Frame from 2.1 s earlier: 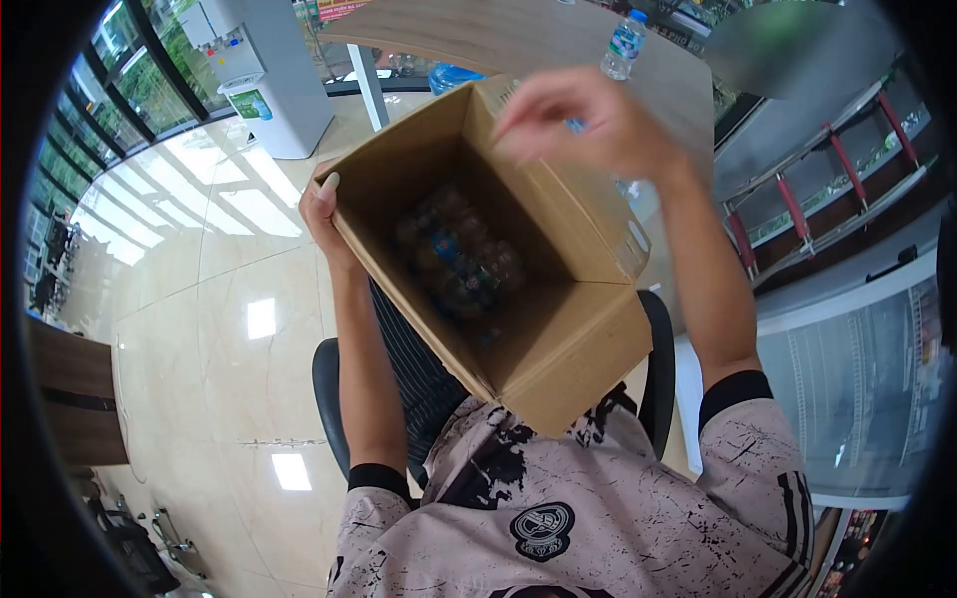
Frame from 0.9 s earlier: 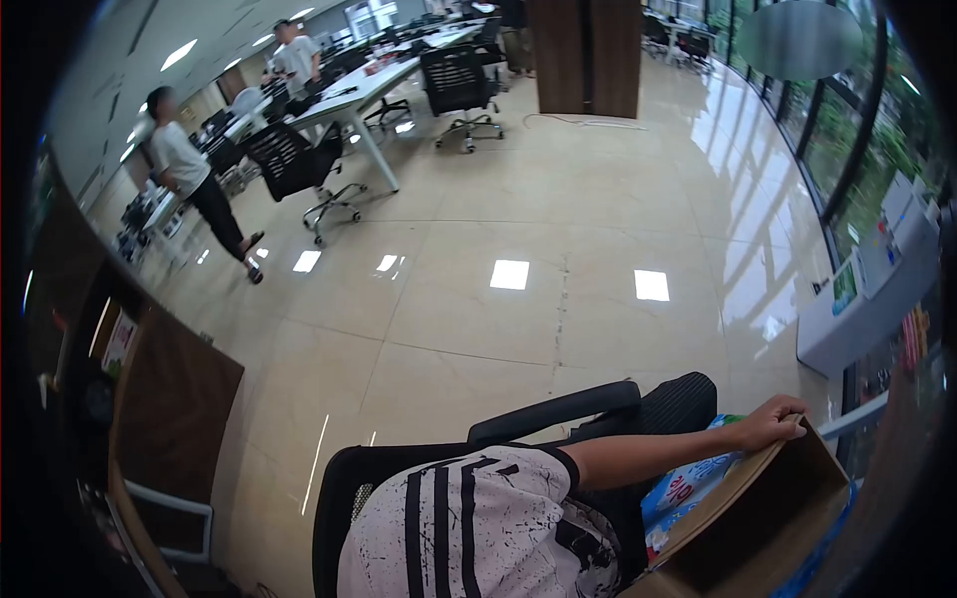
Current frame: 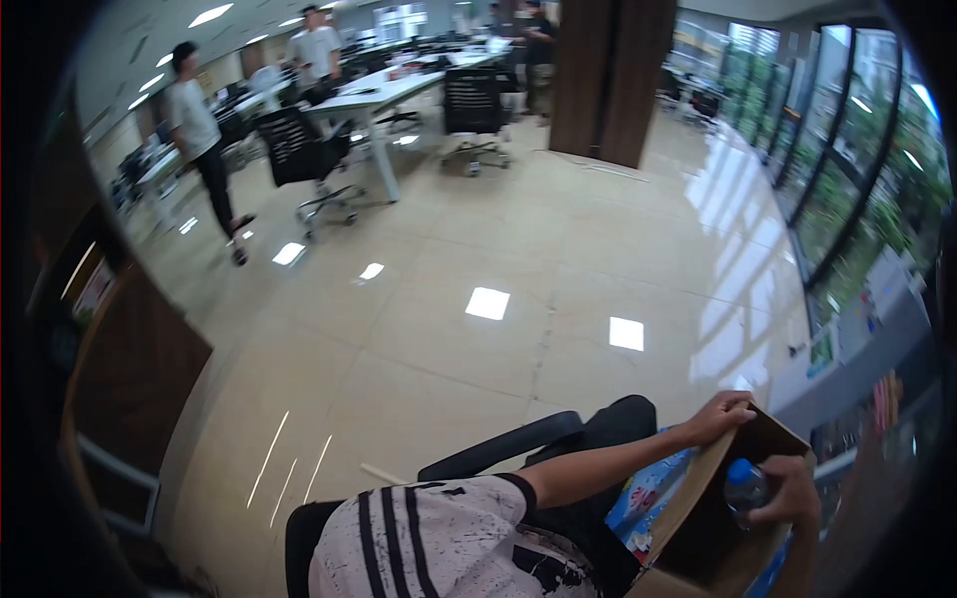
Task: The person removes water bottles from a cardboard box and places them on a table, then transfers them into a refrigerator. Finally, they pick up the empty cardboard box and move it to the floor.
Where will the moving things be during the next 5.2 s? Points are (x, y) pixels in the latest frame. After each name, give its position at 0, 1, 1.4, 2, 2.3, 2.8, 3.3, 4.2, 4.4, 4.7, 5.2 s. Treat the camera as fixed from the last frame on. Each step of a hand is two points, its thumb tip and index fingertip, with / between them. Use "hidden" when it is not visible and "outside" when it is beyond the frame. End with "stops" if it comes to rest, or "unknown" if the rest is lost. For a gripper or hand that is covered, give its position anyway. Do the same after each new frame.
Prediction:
cardboard box: (725, 508) (710, 596) outside (711, 591) (716, 578) (712, 551) (729, 538) (762, 503) (750, 500) (714, 502) (699, 505)
left hand: (750, 415)/(750, 413) (796, 513)/(795, 525) (799, 522)/(795, 537) (799, 500)/(796, 516) (790, 488)/(794, 499) (769, 447)/(775, 450) (755, 485)/(754, 440) (768, 462)/(768, 458) (744, 471)/(748, 464) (709, 476)/(712, 472) (705, 477)/(703, 475)
right hand: (744, 515)/(759, 480) (677, 575)/(689, 556) (675, 579)/(689, 563) (678, 569)/(693, 555) (678, 561)/(692, 546) (789, 541)/(801, 555) (762, 560)/(766, 574) (792, 521)/(791, 518) (765, 525)/(768, 523) (720, 527)/(715, 534) (697, 530)/(692, 542)

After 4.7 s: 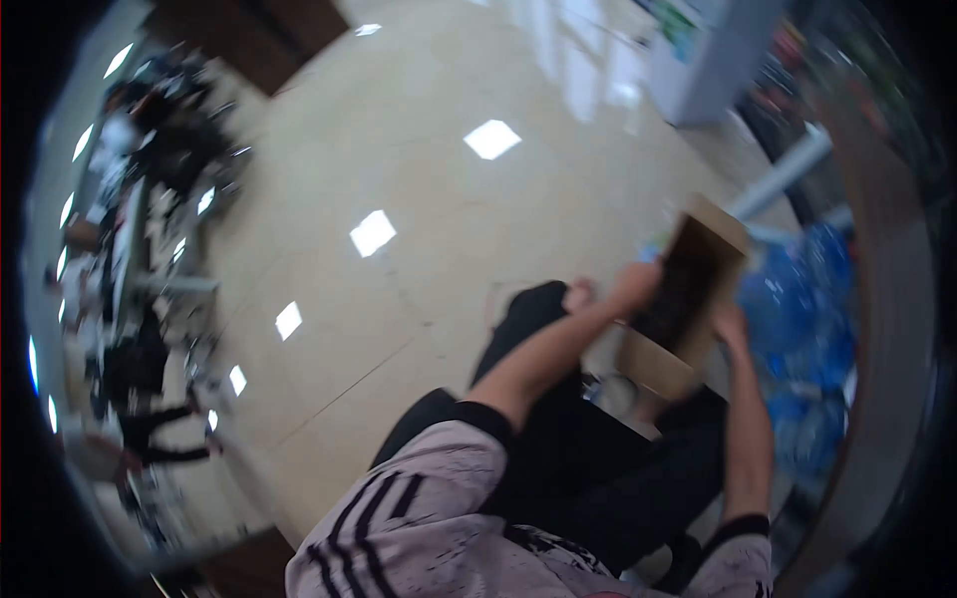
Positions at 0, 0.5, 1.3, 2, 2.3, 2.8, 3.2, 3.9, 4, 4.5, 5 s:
cardboard box: (683, 295) (690, 285) (705, 299) (696, 304) (707, 313) (700, 306) (703, 306) (677, 309) (679, 307) (678, 321) (670, 359)
left hand: (650, 279)/(649, 270) (647, 279)/(644, 275) (639, 330)/(635, 331) (635, 321)/(599, 282) (640, 322)/(623, 288) (646, 343)/(646, 308) (639, 344)/(646, 311) (638, 344)/(641, 311) (637, 342)/(641, 310) (623, 358)/(639, 327) (624, 389)/(610, 381)
right hand: (715, 310)/(717, 318) (691, 325)/(698, 337) (692, 304)/(711, 286) (698, 351)/(703, 362) (697, 359)/(702, 360) (640, 354)/(668, 341) (637, 348)/(667, 336) (638, 370)/(665, 336) (635, 368)/(666, 335) (617, 394)/(651, 362) (629, 377)/(637, 382)

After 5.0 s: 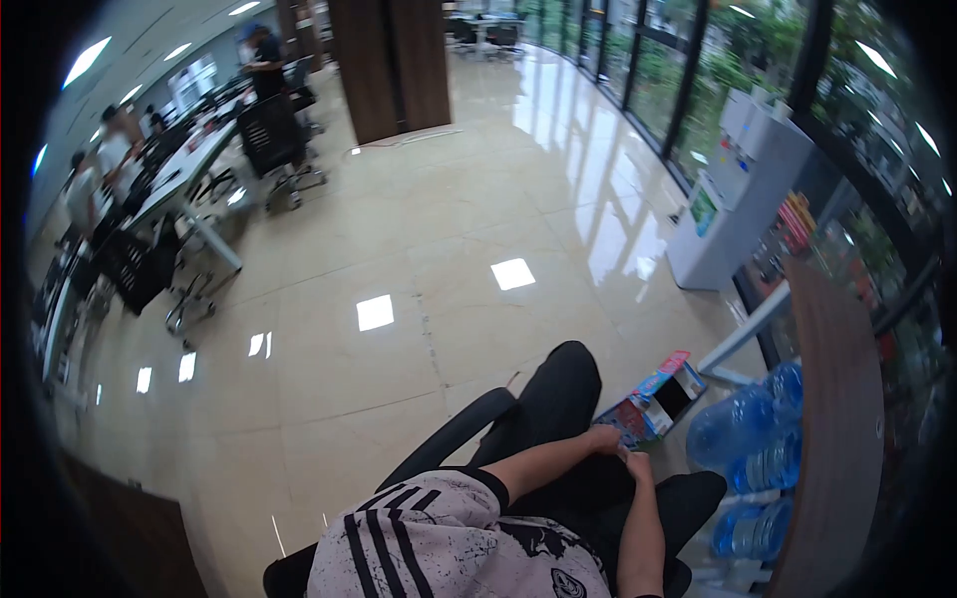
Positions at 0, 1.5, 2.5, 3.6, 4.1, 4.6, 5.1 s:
cardboard box: (658, 401) (658, 401) (658, 401) (658, 401) (693, 387) (693, 384) (683, 388)
right hand: (621, 447)/(625, 457) (557, 409)/(564, 414) (616, 436)/(619, 445) (641, 480)/(650, 478) (644, 420)/(664, 410) (660, 408)/(668, 405) (632, 439)/(635, 442)

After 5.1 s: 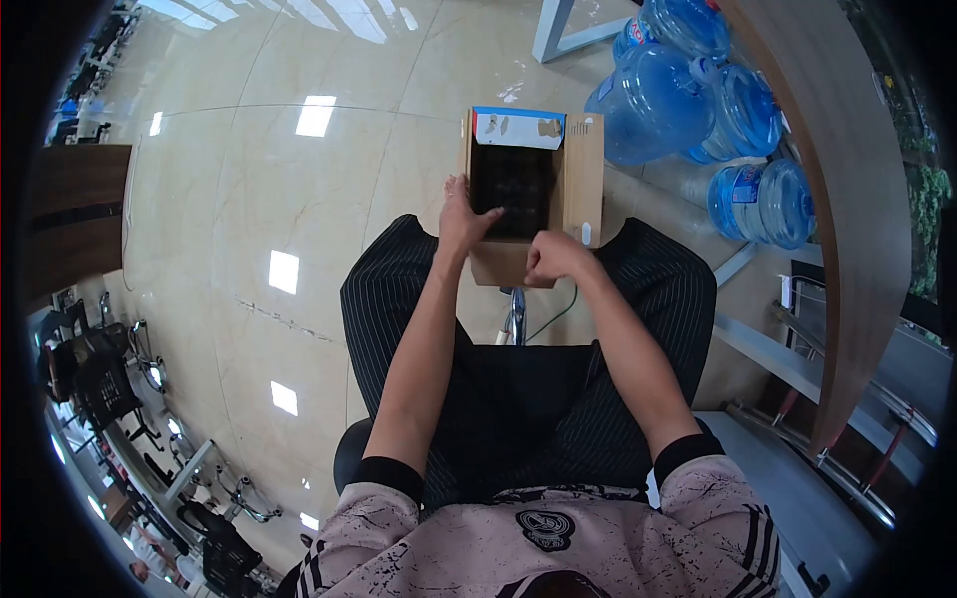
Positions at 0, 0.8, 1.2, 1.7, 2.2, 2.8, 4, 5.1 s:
cardboard box: (526, 187) (501, 155) (499, 154) (518, 181) outside outside outside outside
left hand: (503, 214)/(464, 179) (493, 237)/(468, 182) (495, 228)/(465, 177) (480, 191)/(471, 191) (533, 426)/(498, 420) (529, 594)/(506, 577) (493, 581)/(486, 563) (586, 557)/(577, 538)
right hand: (526, 269)/(534, 263) (536, 118)/(559, 96) (522, 158)/(557, 128) (568, 201)/(584, 206) (742, 391)/(742, 385) (700, 561)/(703, 549) (496, 350)/(461, 324) (899, 327)/(906, 321)

